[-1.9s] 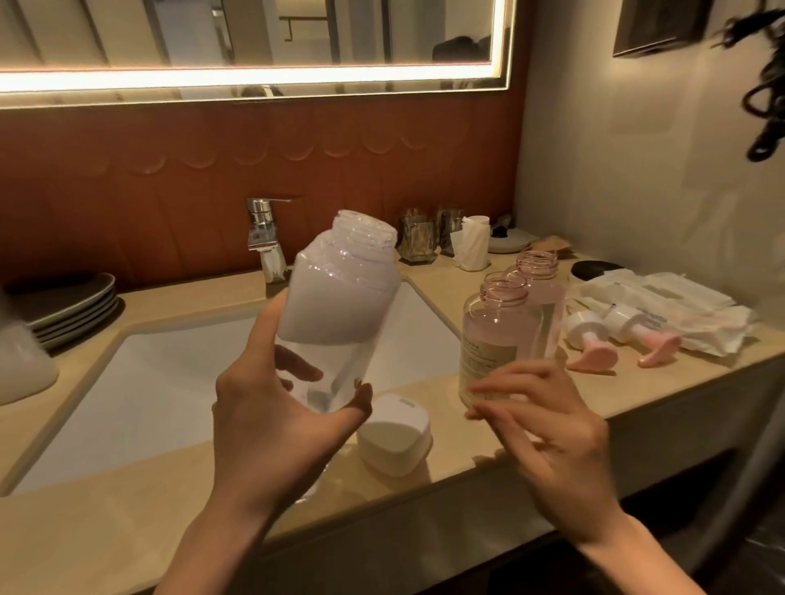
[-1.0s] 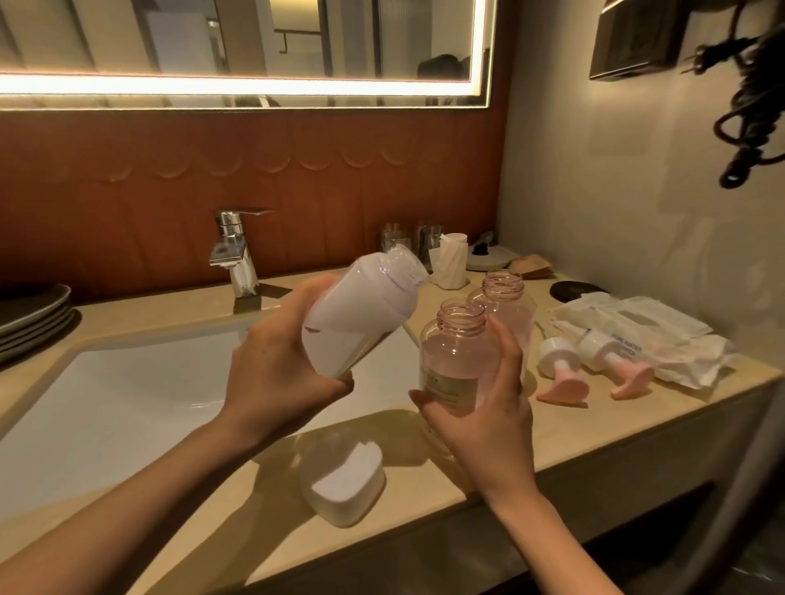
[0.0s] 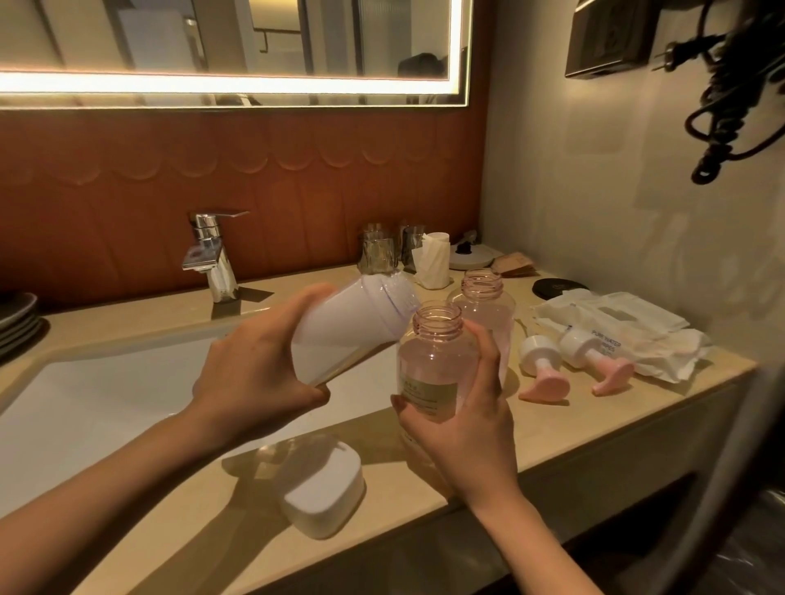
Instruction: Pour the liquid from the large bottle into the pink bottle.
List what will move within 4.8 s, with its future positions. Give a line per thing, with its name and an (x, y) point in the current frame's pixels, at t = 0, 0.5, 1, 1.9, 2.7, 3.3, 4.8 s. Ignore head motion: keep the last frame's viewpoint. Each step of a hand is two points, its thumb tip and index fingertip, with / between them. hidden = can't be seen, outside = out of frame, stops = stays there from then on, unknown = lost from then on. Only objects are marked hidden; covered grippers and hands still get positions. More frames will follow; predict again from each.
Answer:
large clear plastic bottle: (321, 347) (314, 333) (310, 327) (305, 314) (302, 307) (302, 305) (301, 298)
left hand: (331, 394)/(341, 286) (319, 384)/(340, 278) (314, 373)/(340, 273) (296, 368)/(338, 270) (290, 362)/(336, 263) (291, 359)/(335, 260) (286, 347)/(335, 251)
right hand: (389, 404)/(463, 315) (389, 404)/(463, 318) (390, 404)/(465, 317) (389, 403)/(465, 319) (391, 403)/(464, 317) (391, 404)/(464, 319) (411, 399)/(463, 318)

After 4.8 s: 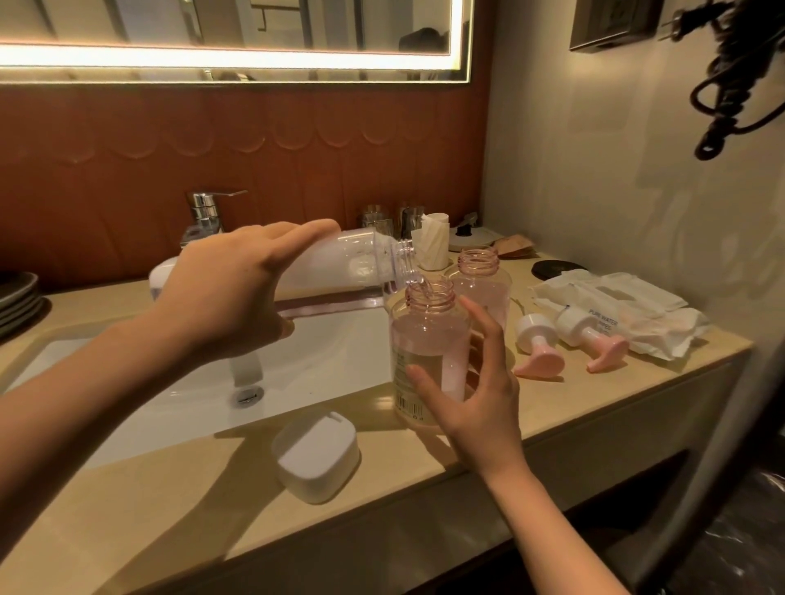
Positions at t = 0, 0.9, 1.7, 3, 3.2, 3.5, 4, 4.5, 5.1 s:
right hand: (405, 371)/(458, 292) (491, 334)/(463, 293) (487, 333)/(461, 293) (492, 334)/(466, 293) (493, 335)/(466, 293) (492, 335)/(468, 294) stops

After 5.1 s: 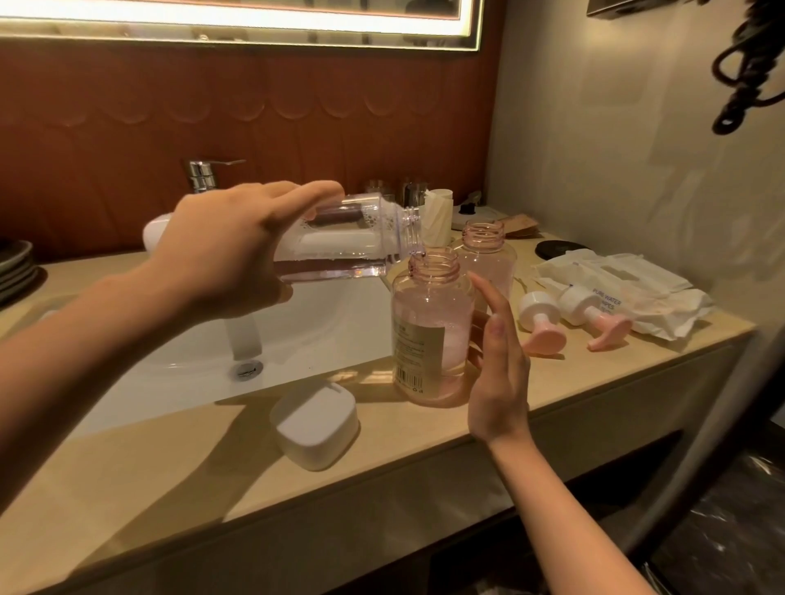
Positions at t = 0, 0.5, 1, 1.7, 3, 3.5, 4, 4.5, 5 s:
large clear plastic bottle: (292, 237) (291, 236) (291, 235) (292, 233) (290, 232) (298, 255) (305, 287) (283, 275) (279, 282)
left hand: (288, 284)/(335, 184) (286, 281)/(336, 183) (287, 275)/(338, 180) (287, 279)/(338, 183) (283, 274)/(337, 182) (299, 296)/(340, 194) (312, 334)/(322, 221) (302, 340)/(293, 212) (300, 350)/(288, 216)
right hand: (491, 308)/(470, 268) (492, 307)/(470, 268) (492, 308)/(471, 269) (493, 311)/(472, 269) (494, 311)/(471, 269) (493, 314)/(474, 271) (490, 312)/(471, 274) (515, 290)/(520, 257) (402, 326)/(459, 258)

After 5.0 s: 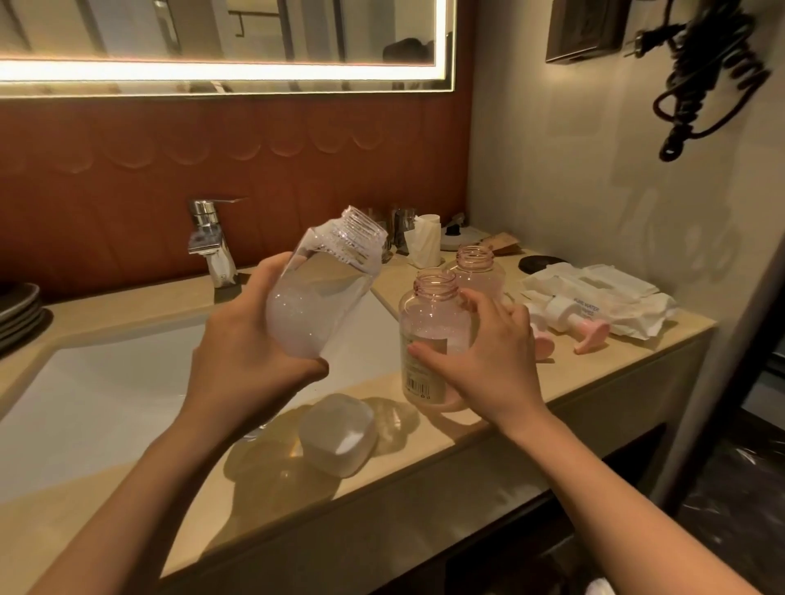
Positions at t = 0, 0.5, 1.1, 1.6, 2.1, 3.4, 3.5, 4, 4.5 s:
large clear plastic bottle: (307, 309) (288, 320) (271, 325) (253, 324) (219, 329) (211, 328) (216, 326) (261, 303) (320, 300)
pink bottle with label: (437, 342) (489, 293) stops
pink bottle with label: (477, 292) (477, 292) (483, 305) (556, 224) (404, 380) (443, 330) (450, 326) (451, 341) (446, 341)
left hand: (328, 367)/(311, 252) (319, 372)/(293, 259) (290, 378)/(279, 265) (278, 379)/(263, 263) (252, 384)/(233, 268) (250, 378)/(218, 271) (255, 375)/(224, 269) (284, 354)/(265, 250) (320, 343)/(324, 243)
right hand: (410, 342)/(455, 279) (488, 278)/(507, 257) (468, 317)/(475, 250) (529, 225)/(573, 157) (376, 385)/(406, 271) (417, 323)/(450, 255) (425, 320)/(454, 254) (430, 348)/(466, 272) (416, 376)/(452, 292)

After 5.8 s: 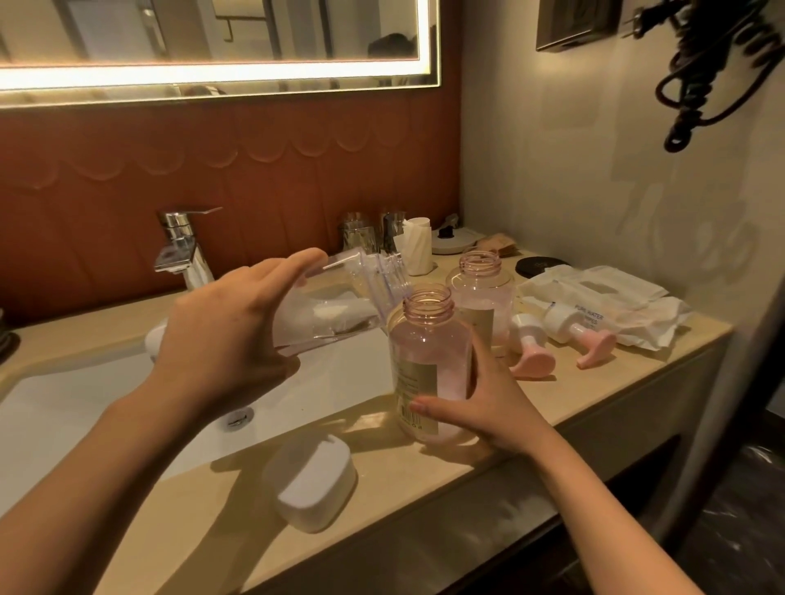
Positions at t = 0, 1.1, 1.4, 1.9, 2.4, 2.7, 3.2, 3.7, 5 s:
large clear plastic bottle: (294, 319) (282, 302) (281, 298) (278, 296) stops
left hand: (284, 368)/(319, 261) (275, 362)/(325, 253) (269, 359)/(332, 247) (266, 354)/(331, 251) (265, 348)/(329, 247) (266, 343)/(332, 244) (268, 341)/(333, 243) (268, 342)/(332, 240) (267, 334)/(336, 236)

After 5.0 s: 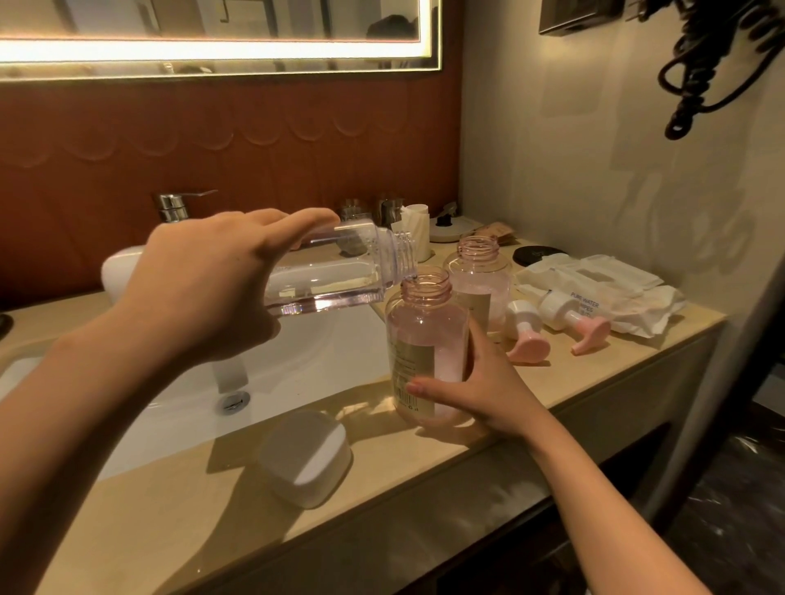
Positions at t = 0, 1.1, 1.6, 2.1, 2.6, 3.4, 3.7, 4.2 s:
right hand: (405, 389)/(428, 302) (409, 391)/(426, 302) (407, 389)/(426, 305) (405, 390)/(428, 303) (406, 389)/(428, 305) (406, 390)/(429, 302) (410, 391)/(425, 303) (431, 355)/(420, 306)

